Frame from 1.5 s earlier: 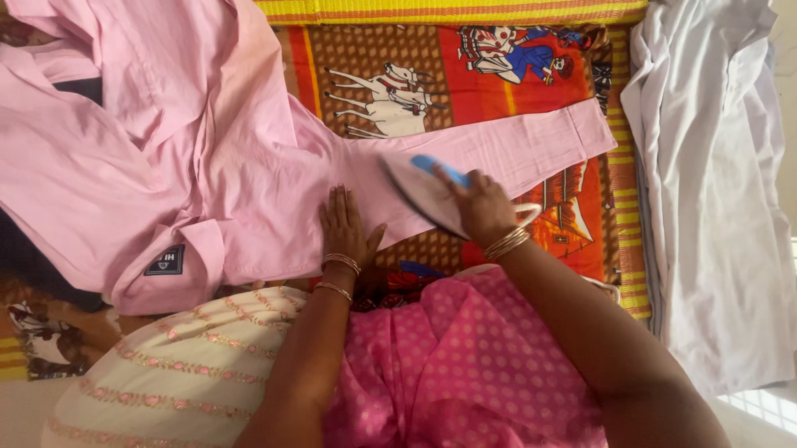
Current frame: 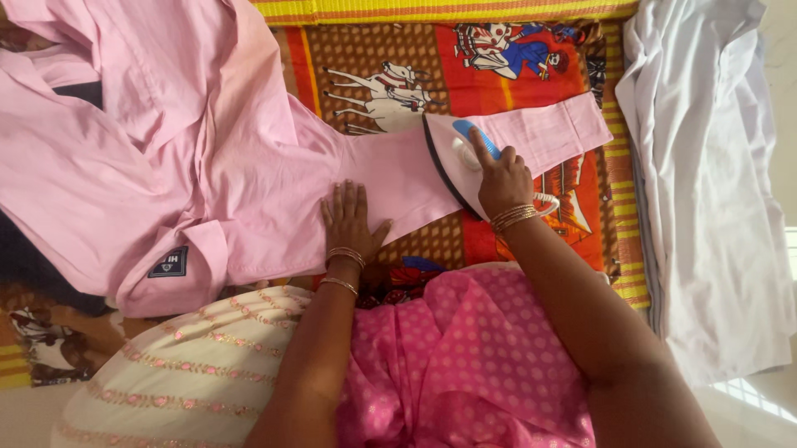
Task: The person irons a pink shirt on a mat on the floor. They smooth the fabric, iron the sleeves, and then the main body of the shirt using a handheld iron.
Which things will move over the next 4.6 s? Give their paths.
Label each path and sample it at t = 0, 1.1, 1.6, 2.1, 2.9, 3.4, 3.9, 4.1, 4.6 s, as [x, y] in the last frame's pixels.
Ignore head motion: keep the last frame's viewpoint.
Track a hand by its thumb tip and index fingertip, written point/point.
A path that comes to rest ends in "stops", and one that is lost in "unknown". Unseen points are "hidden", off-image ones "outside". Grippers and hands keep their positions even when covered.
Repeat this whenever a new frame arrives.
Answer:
white and blue clothes iron: [464, 158] [523, 164] [488, 167] [414, 201] [459, 167] [483, 169] [579, 145] [538, 158] [477, 150]
right hand: [490, 177]/[474, 132] [531, 174]/[516, 120] [509, 172]/[490, 121] [445, 199]/[416, 162] [496, 177]/[468, 135] [517, 184]/[492, 135] [594, 158]/[605, 101] [560, 173]/[550, 118] [507, 161]/[483, 115]

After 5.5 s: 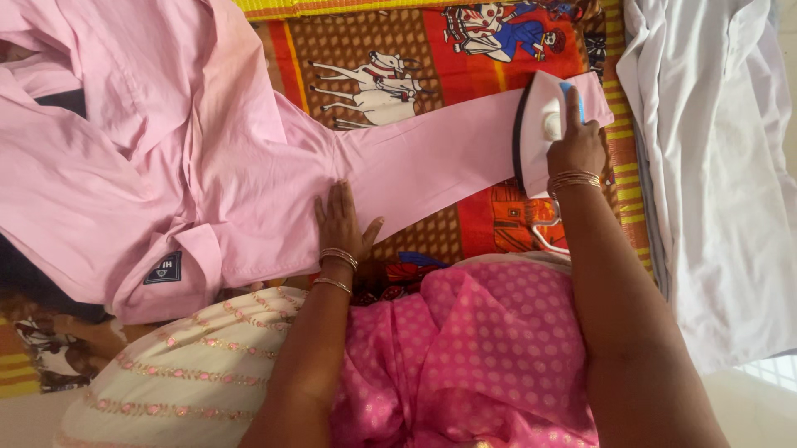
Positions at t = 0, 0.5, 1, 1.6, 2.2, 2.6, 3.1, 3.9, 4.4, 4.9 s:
white and blue clothes iron: [548, 131] [402, 193] [516, 149] [550, 121] [581, 121] [591, 130] [600, 114] [570, 124] [560, 115] [542, 130]
right hand: [560, 143]/[565, 83] [440, 190]/[401, 157] [538, 163]/[526, 106] [574, 133]/[569, 75] [602, 136]/[616, 76] [615, 140]/[636, 83] [620, 133]/[631, 77] [597, 135]/[605, 76] [584, 132]/[586, 75] [567, 137]/[567, 80]

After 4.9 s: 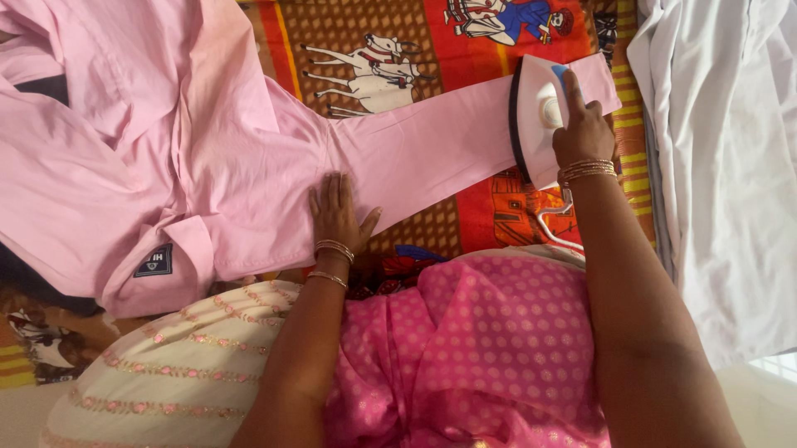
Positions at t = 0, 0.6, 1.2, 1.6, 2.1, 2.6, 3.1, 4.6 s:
white and blue clothes iron: [545, 117] [532, 109] [515, 107] [504, 113] [497, 124] [486, 124] [482, 118] [452, 129]
right hand: [572, 125]/[573, 64] [559, 124]/[553, 62] [541, 126]/[533, 66] [532, 131]/[521, 70] [523, 134]/[510, 77] [515, 136]/[501, 77] [509, 133]/[492, 77] [484, 141]/[462, 88]

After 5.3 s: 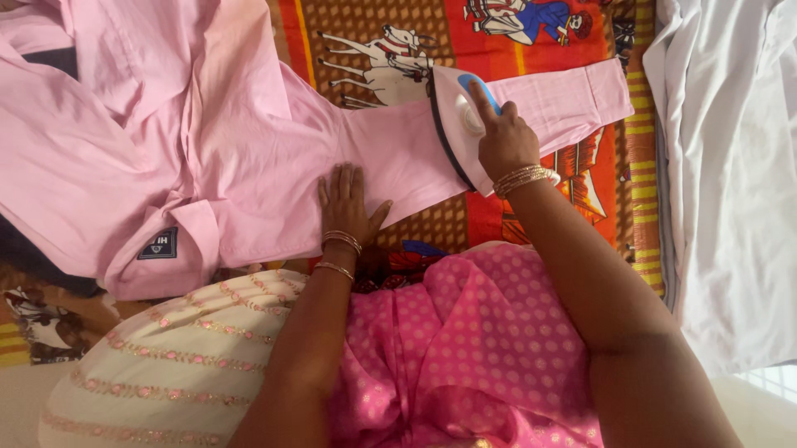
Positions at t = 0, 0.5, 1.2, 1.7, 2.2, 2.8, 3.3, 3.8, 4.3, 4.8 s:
white and blue clothes iron: [467, 123] [462, 138] [453, 140] [455, 126] [431, 150] [431, 138] [433, 158] [427, 141] [419, 159] [421, 153]
right hand: [497, 137]/[477, 83] [493, 140]/[469, 87] [484, 142]/[460, 89] [480, 143]/[457, 90] [463, 151]/[435, 102] [465, 155]/[438, 105] [463, 158]/[434, 109] [460, 158]/[429, 110] [453, 163]/[420, 115] [451, 160]/[419, 113]

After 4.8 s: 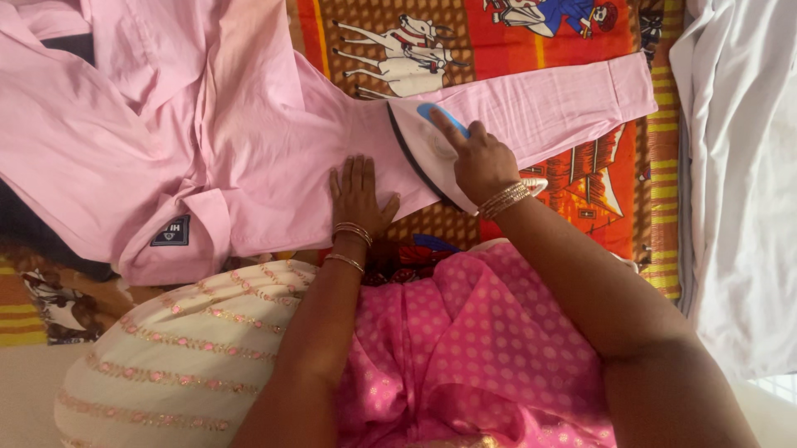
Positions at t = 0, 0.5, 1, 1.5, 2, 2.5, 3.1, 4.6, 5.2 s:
white and blue clothes iron: [432, 147] [422, 141] [421, 172] [428, 176] [418, 193] [402, 182] [399, 222] [431, 204] [468, 173]
left hand: [393, 197]/[365, 160] [392, 198]/[365, 160] [392, 212]/[369, 165] [345, 270]/[339, 236] [354, 269]/[349, 240] [356, 264]/[346, 237] [353, 259]/[335, 241] [341, 267]/[337, 233] [344, 268]/[338, 227]
right hand: [462, 154]/[430, 106] [454, 155]/[423, 106] [441, 186]/[426, 125] [434, 193]/[438, 139] [429, 199]/[433, 143] [412, 203]/[415, 148] [419, 230]/[403, 184] [452, 213]/[446, 163] [477, 185]/[481, 131]

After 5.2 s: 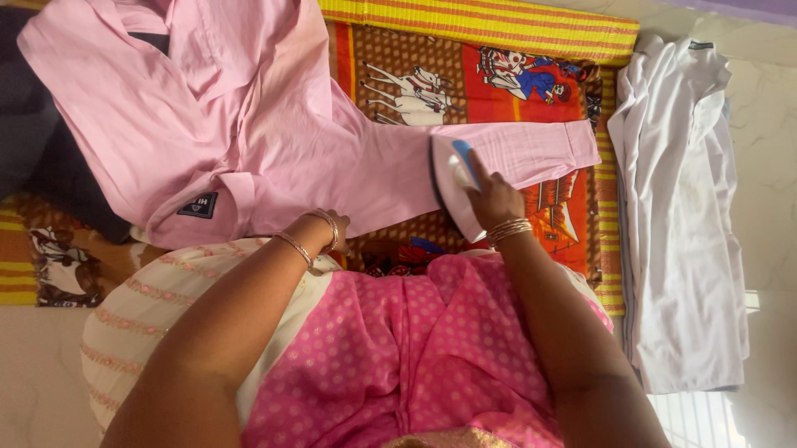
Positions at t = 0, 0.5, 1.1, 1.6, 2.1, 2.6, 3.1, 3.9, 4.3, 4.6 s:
white and blue clothes iron: [460, 182] [520, 168] [464, 181] [515, 177] [533, 168] [457, 188] [569, 197] [642, 202] [644, 204] [627, 208]
left hand: [348, 256]/[344, 224] [348, 254]/[345, 223] [361, 250]/[354, 232] [361, 253]/[353, 235] [362, 253]/[353, 235] [364, 250]/[354, 234] [361, 252]/[355, 230] [359, 246]/[358, 225] [351, 236]/[351, 224] [343, 222]/[346, 219]
right hand: [466, 192]/[472, 149] [524, 172]/[544, 133] [480, 189]/[489, 149] [519, 187]/[537, 146] [541, 174]/[563, 136] [475, 201]/[477, 156] [572, 206]/[605, 169] [619, 237]/[644, 215] [613, 237]/[641, 212] [606, 238]/[625, 219]

